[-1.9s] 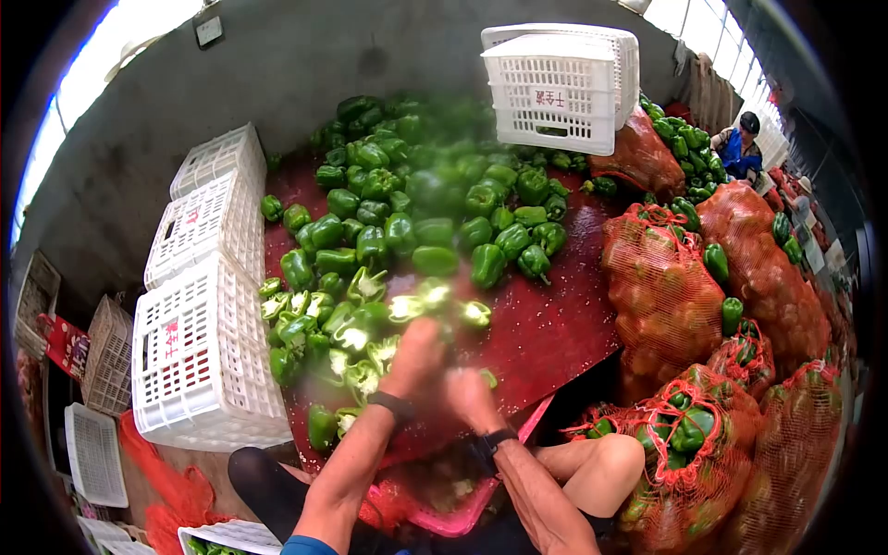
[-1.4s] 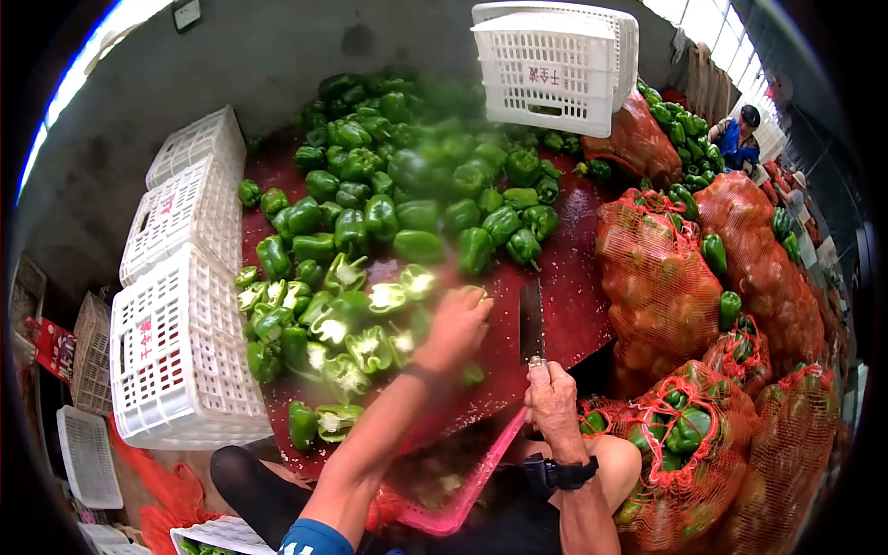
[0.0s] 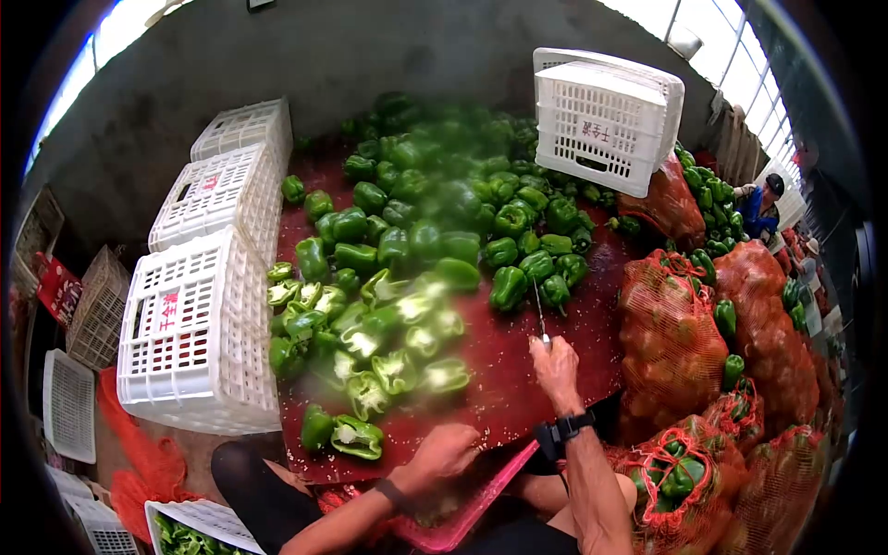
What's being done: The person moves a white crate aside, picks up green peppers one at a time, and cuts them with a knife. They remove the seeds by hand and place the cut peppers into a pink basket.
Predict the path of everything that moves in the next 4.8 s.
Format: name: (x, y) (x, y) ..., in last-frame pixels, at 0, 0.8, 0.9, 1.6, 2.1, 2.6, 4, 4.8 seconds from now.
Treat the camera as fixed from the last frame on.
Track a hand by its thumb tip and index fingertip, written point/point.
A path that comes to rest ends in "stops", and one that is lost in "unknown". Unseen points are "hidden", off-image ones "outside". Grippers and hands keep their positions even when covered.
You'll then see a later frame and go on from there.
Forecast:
steel cleaver: (540, 311) (506, 351) (508, 350) (510, 354) (501, 336) hidden hidden (531, 301)
green bell pepper: (508, 289) (468, 340) (472, 335) (482, 341) (478, 342) (481, 342) (490, 325) (490, 325)
left hand: (475, 452)/(478, 436) (447, 359)/(451, 346) (465, 344)/(469, 327) (479, 331)/(471, 320) (475, 332)/(470, 321) (468, 337)/(467, 321) (383, 299)/(362, 278) (407, 245)/(394, 225)
right hand: (535, 338)/(545, 352) (514, 383)/(526, 391) (511, 385)/(518, 393) (510, 390)/(512, 391) (509, 377)/(515, 375) (480, 368)/(490, 378) (417, 372)/(420, 370) (538, 346)/(542, 363)

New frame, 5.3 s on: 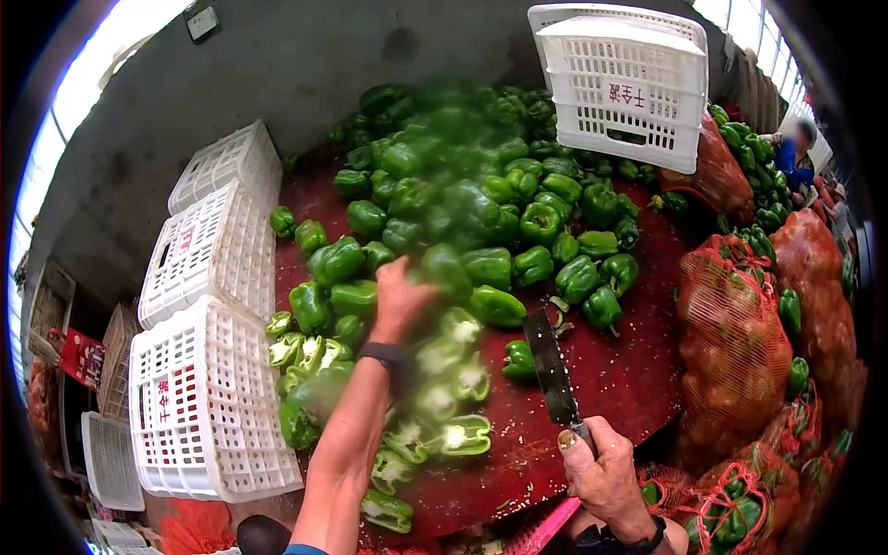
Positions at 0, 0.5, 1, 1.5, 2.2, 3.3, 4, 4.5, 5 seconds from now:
steel cleaver: (551, 368) (545, 392) (382, 521) (341, 439) (396, 530) (406, 530) (406, 499) (406, 474) (333, 499)
large green bell pepper: (398, 272) (388, 278) (248, 521) (360, 517) (367, 500) (391, 512) (395, 518) (402, 515) (346, 537)
left hand: (436, 291)/(413, 260) (397, 276)/(376, 244) (229, 525)/(214, 488) (354, 514)/(339, 494) (356, 499)/(338, 487) (362, 502)/(349, 490) (382, 525)/(354, 507) (398, 520)/(390, 489) (339, 510)/(333, 484)
right hand: (563, 439)/(573, 450) (563, 454)/(573, 459) (417, 535)/(422, 532) (374, 462)/(392, 464) outside/(432, 552) outside/(426, 550) outside/(421, 548) (416, 517)/(423, 508) (325, 511)/(334, 504)

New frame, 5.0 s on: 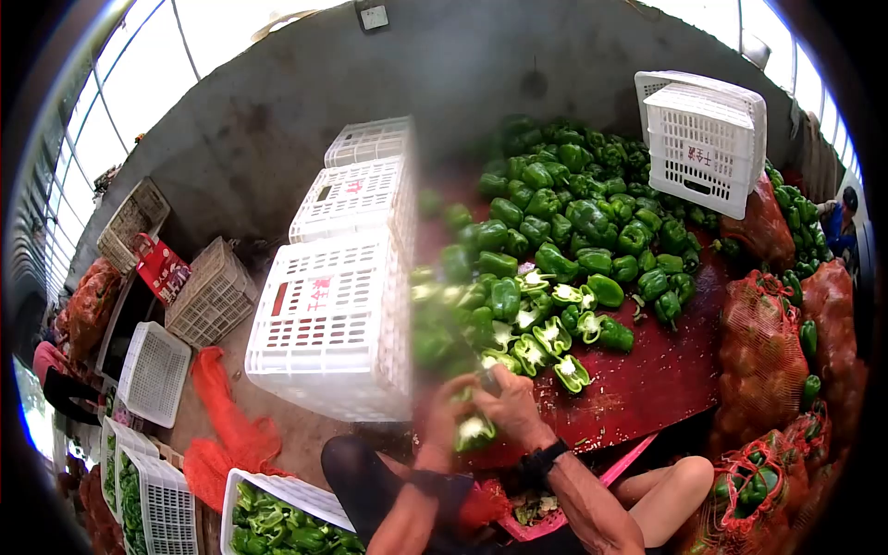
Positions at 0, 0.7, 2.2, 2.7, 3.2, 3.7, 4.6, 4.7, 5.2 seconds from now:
steel cleaver: (487, 377) (579, 347) (648, 333) (648, 331) (660, 334) (669, 334) (650, 332) stops
large green bell pepper: (472, 427) (518, 488) hidden (545, 477) hidden hidden hidden hidden hidden
left hand: (472, 402)/(474, 380) (512, 478)/(512, 451) (520, 501)/(531, 498) (532, 458)/(540, 444) (558, 497)/(563, 492) (546, 482)/(554, 475) (536, 466)/(553, 457) (517, 391)/(533, 383) (471, 281)/(466, 266)
right hand: (476, 388)/(484, 384) (573, 399)/(580, 405) (632, 386)/(633, 393) (631, 382)/(632, 389) (642, 383)/(641, 388) (649, 388)/(650, 393) (634, 385)/(635, 393) stops

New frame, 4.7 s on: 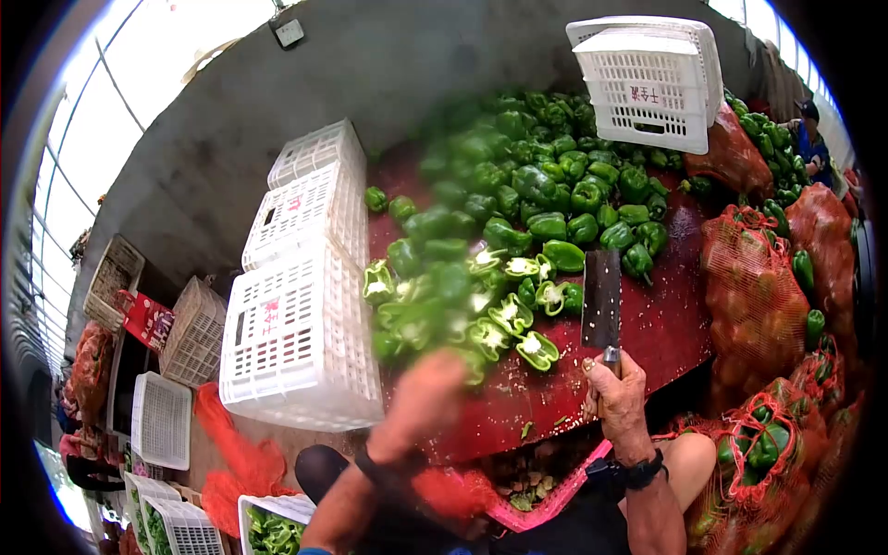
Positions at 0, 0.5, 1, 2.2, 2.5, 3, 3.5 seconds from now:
steel cleaver: (601, 301) (599, 298) (581, 311) (500, 422) (487, 433) (482, 436) (483, 423)
green bell pepper: (404, 258) (404, 258) (407, 246) (465, 417) (463, 419) (474, 417) (473, 416)
left hand: (457, 385)/(471, 375) (414, 275)/(409, 260) (417, 255)/(398, 238) (460, 416)/(445, 402) (455, 418)/(444, 405) (461, 419)/(448, 411) (462, 417)/(449, 410)
right hand: (590, 363)/(593, 371) (592, 362)/(598, 371) (579, 362)/(589, 361) (508, 458)/(522, 458) (496, 468)/(517, 465) (486, 477)/(508, 475) (487, 462)/(510, 457)

